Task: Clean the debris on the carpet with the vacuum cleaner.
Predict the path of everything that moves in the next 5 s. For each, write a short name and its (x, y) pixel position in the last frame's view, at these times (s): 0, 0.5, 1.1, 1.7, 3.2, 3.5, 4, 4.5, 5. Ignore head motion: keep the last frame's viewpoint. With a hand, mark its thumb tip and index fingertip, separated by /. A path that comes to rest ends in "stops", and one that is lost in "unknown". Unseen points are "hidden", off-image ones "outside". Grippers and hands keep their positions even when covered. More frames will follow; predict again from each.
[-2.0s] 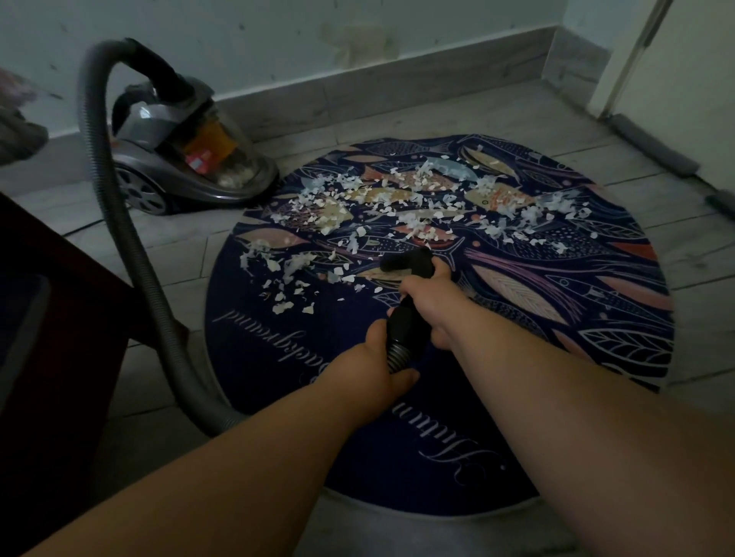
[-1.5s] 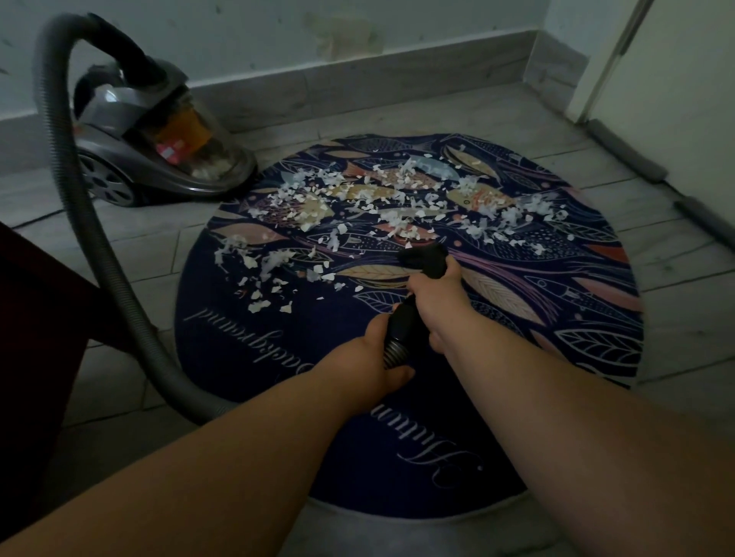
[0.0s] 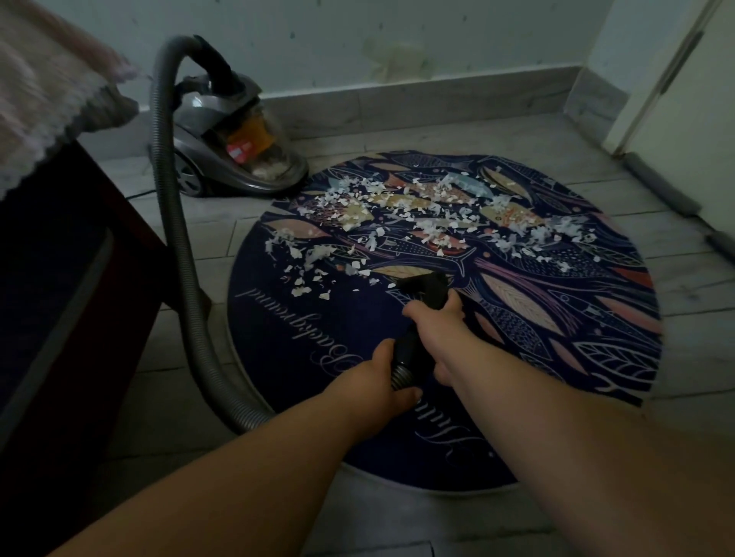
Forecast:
black vacuum wand with nozzle and grey hose: (413, 342) (394, 343) (360, 342) (354, 325) (377, 296) (380, 296) (359, 300) (313, 314) (303, 321)
left hand: (420, 389)/(398, 340) (404, 389)/(377, 340) (372, 389)/(342, 341) (367, 385)/(340, 325) (369, 338)/(356, 287) (373, 335)/(363, 290) (356, 338)/(344, 291) (312, 354)/(298, 307) (301, 363)/(288, 318)
right hand: (409, 310)/(447, 291) (392, 315)/(423, 291) (350, 315)/(378, 287) (348, 294)/(381, 263) (374, 267)/(418, 251) (378, 277)/(417, 261) (356, 283)/(392, 261) (307, 294)/(345, 268) (301, 300)/(336, 275)

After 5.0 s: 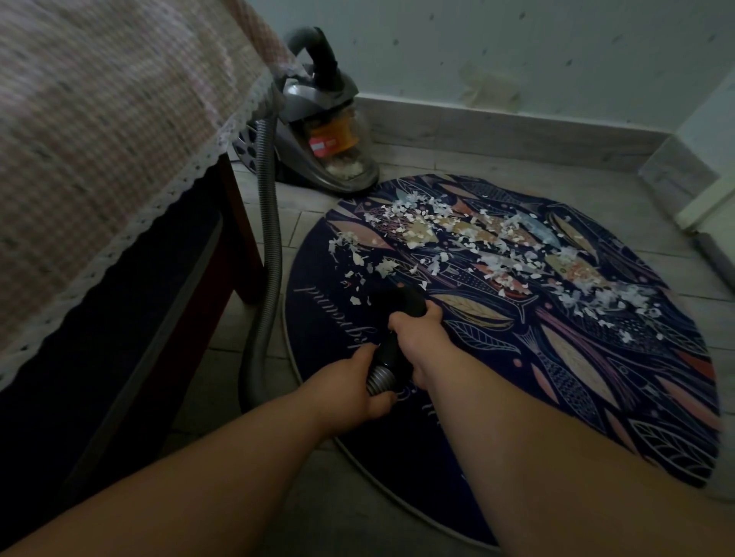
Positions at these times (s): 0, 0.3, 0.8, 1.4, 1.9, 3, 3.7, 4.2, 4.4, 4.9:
black vacuum wand with nozzle and grey hose: (393, 347) (382, 346) (398, 334) (389, 314) (376, 309) (410, 330) (469, 335) (444, 325) (453, 327) (491, 355)
left hand: (398, 395)/(382, 342) (385, 395)/(370, 340) (405, 380)/(391, 332) (397, 352)/(381, 312) (385, 347)/(367, 309) (417, 374)/(403, 331) (477, 376)/(456, 327) (453, 365)/(435, 323) (463, 367)/(444, 323) (498, 402)/(478, 351)
right hand: (392, 324)/(423, 304) (378, 325)/(413, 305) (398, 313)/(432, 294) (386, 294)/(414, 276) (362, 289)/(388, 271) (410, 307)/(447, 294) (473, 314)/(505, 302) (443, 305)/(472, 287) (455, 304)/(487, 292) (496, 330)/(531, 320)

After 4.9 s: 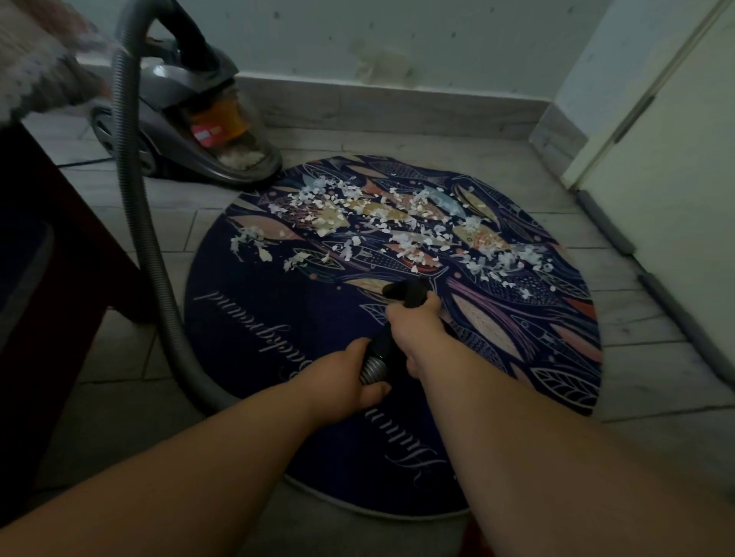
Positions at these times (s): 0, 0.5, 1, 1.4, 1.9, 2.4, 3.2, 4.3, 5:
black vacuum wand with nozzle and grey hose: (388, 338) (365, 346) (419, 340) (471, 337) (533, 358) (565, 349) (561, 331) (522, 319) (512, 313)
left hand: (392, 385)/(374, 336) (371, 399)/(354, 348) (425, 387)/(407, 339) (479, 380)/(459, 337) (532, 399)/(520, 352) (565, 384)/(553, 342) (560, 372)/(549, 327) (526, 360)/(510, 314) (517, 350)/(502, 308)
right hand: (392, 311)/(428, 295) (368, 322)/(400, 300) (416, 310)/(454, 299) (469, 313)/(493, 304) (542, 335)/(578, 332) (582, 330)/(616, 328) (571, 309)/(601, 303) (527, 295)/(554, 285) (521, 289)/(548, 279)

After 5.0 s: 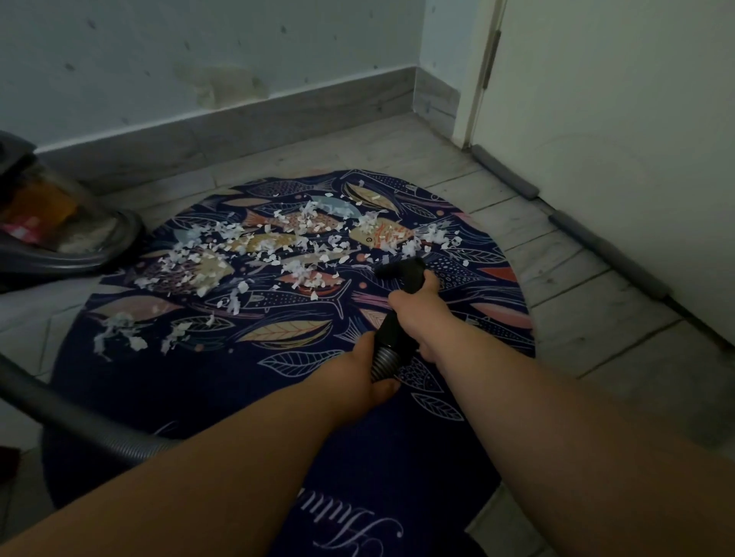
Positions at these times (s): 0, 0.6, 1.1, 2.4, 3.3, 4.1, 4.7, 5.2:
black vacuum wand with nozzle and grey hose: (394, 330) (381, 325) (427, 337) (464, 325) (464, 284) (461, 284) (428, 291) (402, 300)
left hand: (399, 379)/(380, 329) (386, 377)/(367, 327) (430, 394)/(410, 336) (462, 372)/(451, 322) (462, 324)/(449, 276) (463, 324)/(447, 278) (430, 333)/(416, 286) (407, 345)/(389, 303)
right hand: (396, 298)/(429, 272) (379, 293)/(412, 269) (430, 304)/(464, 282) (474, 296)/(516, 279) (470, 263)/(507, 245) (465, 257)/(496, 239) (430, 261)/(461, 244) (400, 271)/(429, 249)

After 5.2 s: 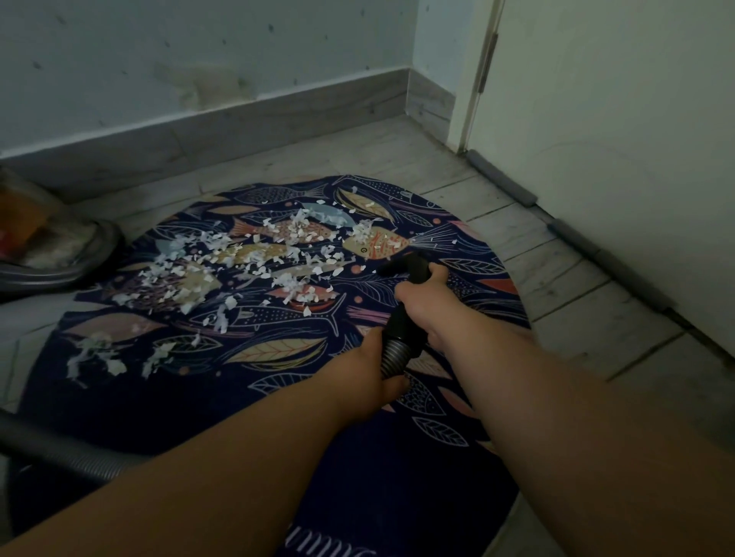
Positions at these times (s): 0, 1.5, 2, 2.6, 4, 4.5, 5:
black vacuum wand with nozzle and grey hose: (403, 324) (317, 381) (323, 386) (309, 370) (310, 351) (274, 364) (230, 389)
left hand: (411, 376)/(390, 328) (327, 460)/(300, 396) (328, 463)/(303, 388) (314, 436)/(291, 375) (315, 404)/(289, 350) (277, 428)/(251, 372) (231, 458)/(198, 399)
right hand: (401, 292)/(430, 266) (307, 351)/(343, 308) (324, 350)/(359, 313) (303, 336)/(335, 300) (307, 314)/(342, 284) (269, 330)/(302, 294) (215, 356)/(253, 309)

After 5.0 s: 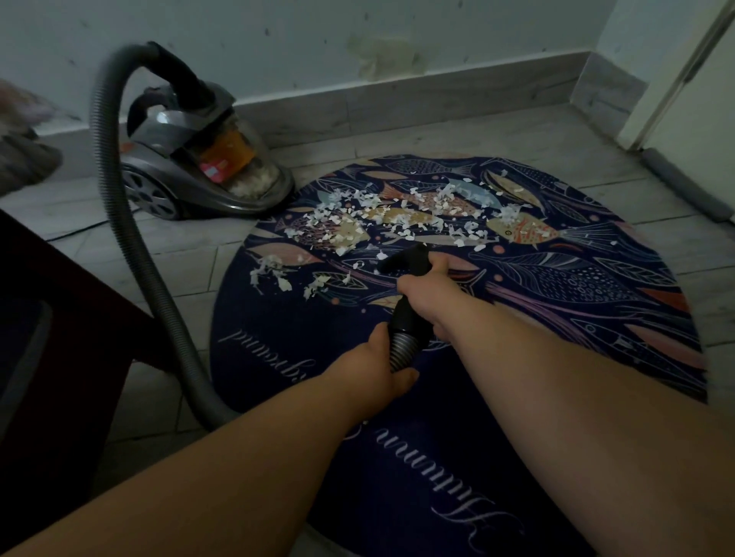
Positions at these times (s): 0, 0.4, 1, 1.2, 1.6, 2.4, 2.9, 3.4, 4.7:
black vacuum wand with nozzle and grey hose: (410, 316) (398, 324) (468, 326) (485, 328) (441, 337) (370, 338) (347, 336) (342, 324) (316, 317)
left hand: (417, 367)/(386, 316) (406, 378)/(375, 323) (480, 380)/(450, 326) (494, 383)/(464, 327) (454, 395)/(419, 337) (384, 386)/(348, 338) (364, 385)/(335, 347) (354, 369)/(327, 330) (325, 358)/(302, 319)
right hand: (401, 286)/(429, 256) (387, 295)/(413, 265) (463, 291)/(489, 267) (480, 292)/(505, 272) (431, 305)/(455, 278) (357, 315)/(388, 283) (334, 309)/(361, 282) (329, 299)/(361, 270) (310, 289)/(339, 264)

